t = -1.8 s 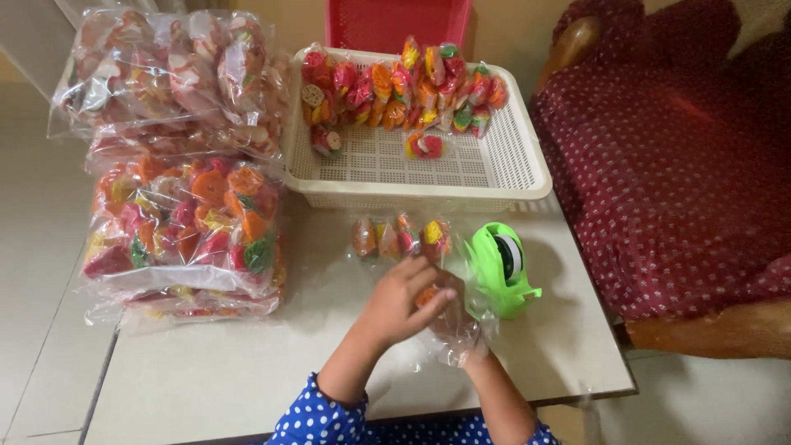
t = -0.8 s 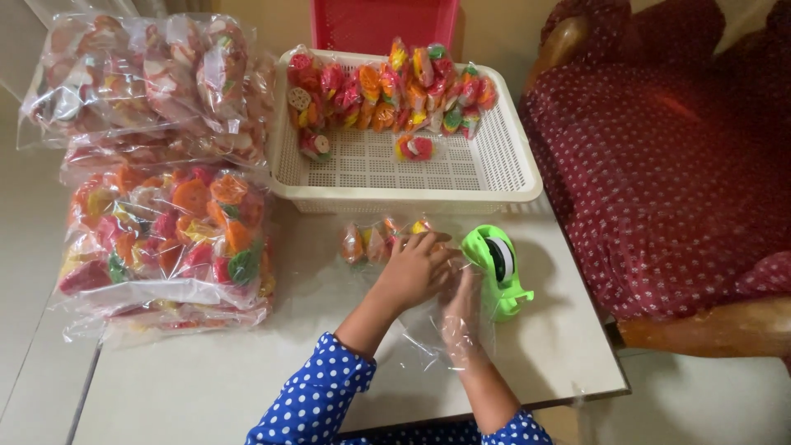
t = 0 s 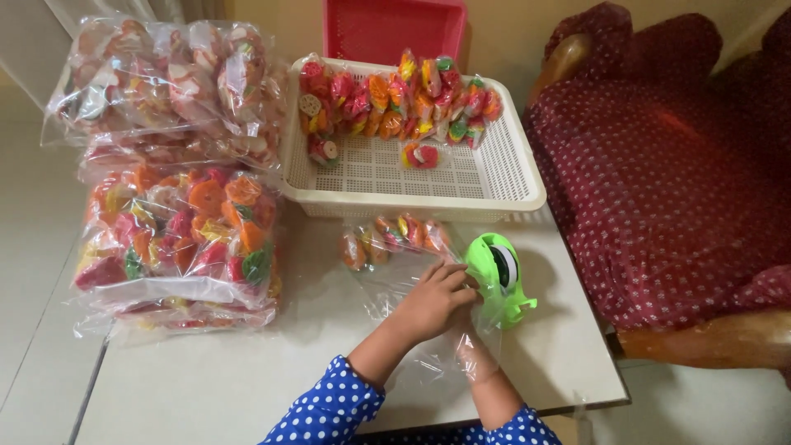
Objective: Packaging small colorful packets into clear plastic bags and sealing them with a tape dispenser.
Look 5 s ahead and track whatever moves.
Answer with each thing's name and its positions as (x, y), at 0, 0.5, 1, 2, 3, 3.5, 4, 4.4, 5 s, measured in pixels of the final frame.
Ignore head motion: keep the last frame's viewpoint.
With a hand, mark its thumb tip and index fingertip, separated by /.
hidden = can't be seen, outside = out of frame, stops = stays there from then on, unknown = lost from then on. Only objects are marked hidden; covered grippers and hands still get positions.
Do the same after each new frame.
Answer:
clear plastic bag: (423, 294) (420, 295) (419, 300) (421, 293) (421, 295) (418, 295) (416, 296) (412, 301) (404, 298)
left hand: (469, 307)/(473, 301) (470, 314)/(471, 305) (361, 250)/(349, 234) (361, 230)/(349, 223) (355, 247)/(348, 230) stops
right hand: (454, 277)/(456, 260) (434, 276)/(448, 249) (426, 287)/(446, 248) (433, 289)/(452, 260) (400, 303)/(402, 299) (419, 266)/(418, 247) (427, 358)/(400, 324) (432, 434)/(418, 426) (346, 174)/(341, 165)

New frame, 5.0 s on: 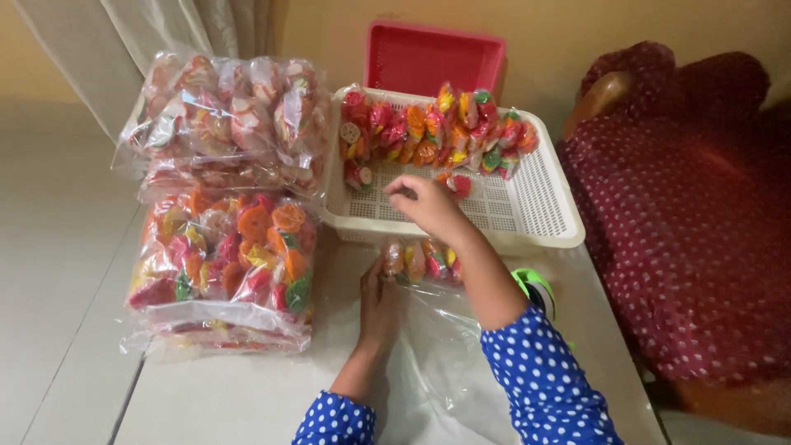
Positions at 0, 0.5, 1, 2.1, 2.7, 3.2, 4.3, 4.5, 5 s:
clear plastic bag: (439, 328) (424, 309) (427, 304) (438, 309) (437, 312) (448, 319) stops
red, green and white packet: (358, 176) (358, 176) (358, 176) (358, 176) (362, 189) (407, 186) (507, 389) (489, 377) (468, 368)
orange slice packet: hidden hidden hidden (401, 195) (412, 208) stops
left hand: (389, 277)/(380, 254) (386, 276)/(381, 257) (387, 278)/(382, 257) (387, 277)/(381, 256) (387, 277)/(381, 255) (401, 285)/(395, 270) (447, 337)/(448, 333) (447, 333)/(448, 323) (448, 341)/(451, 326)
right hand: (391, 201)/(386, 193) (364, 152)/(352, 134) (361, 174)/(353, 140) (391, 173)/(388, 176) (369, 208)/(359, 190) (422, 203)/(412, 174) (523, 420)/(502, 363) (487, 402)/(483, 356) (457, 373)/(465, 348)

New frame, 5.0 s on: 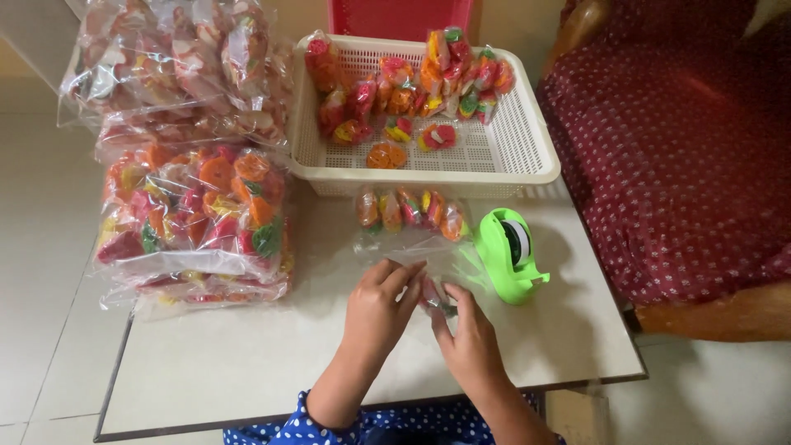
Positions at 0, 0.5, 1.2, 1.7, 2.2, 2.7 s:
clear plastic bag: (423, 253) (433, 269) (424, 267) (427, 272) (418, 268) (413, 274)
red, green and white packet: (435, 298) (393, 263) (381, 247) (382, 244) hidden hidden
left hand: (421, 279)/(423, 265) (444, 320)/(437, 318) (399, 303)/(382, 287) (374, 257)/(371, 232) (371, 255)/(378, 235) (371, 254)/(378, 239)
right hand: (433, 310)/(439, 286) (403, 278)/(406, 255) (394, 261)/(399, 240) (394, 275)/(396, 240) (419, 316)/(405, 277) (447, 374)/(430, 370)

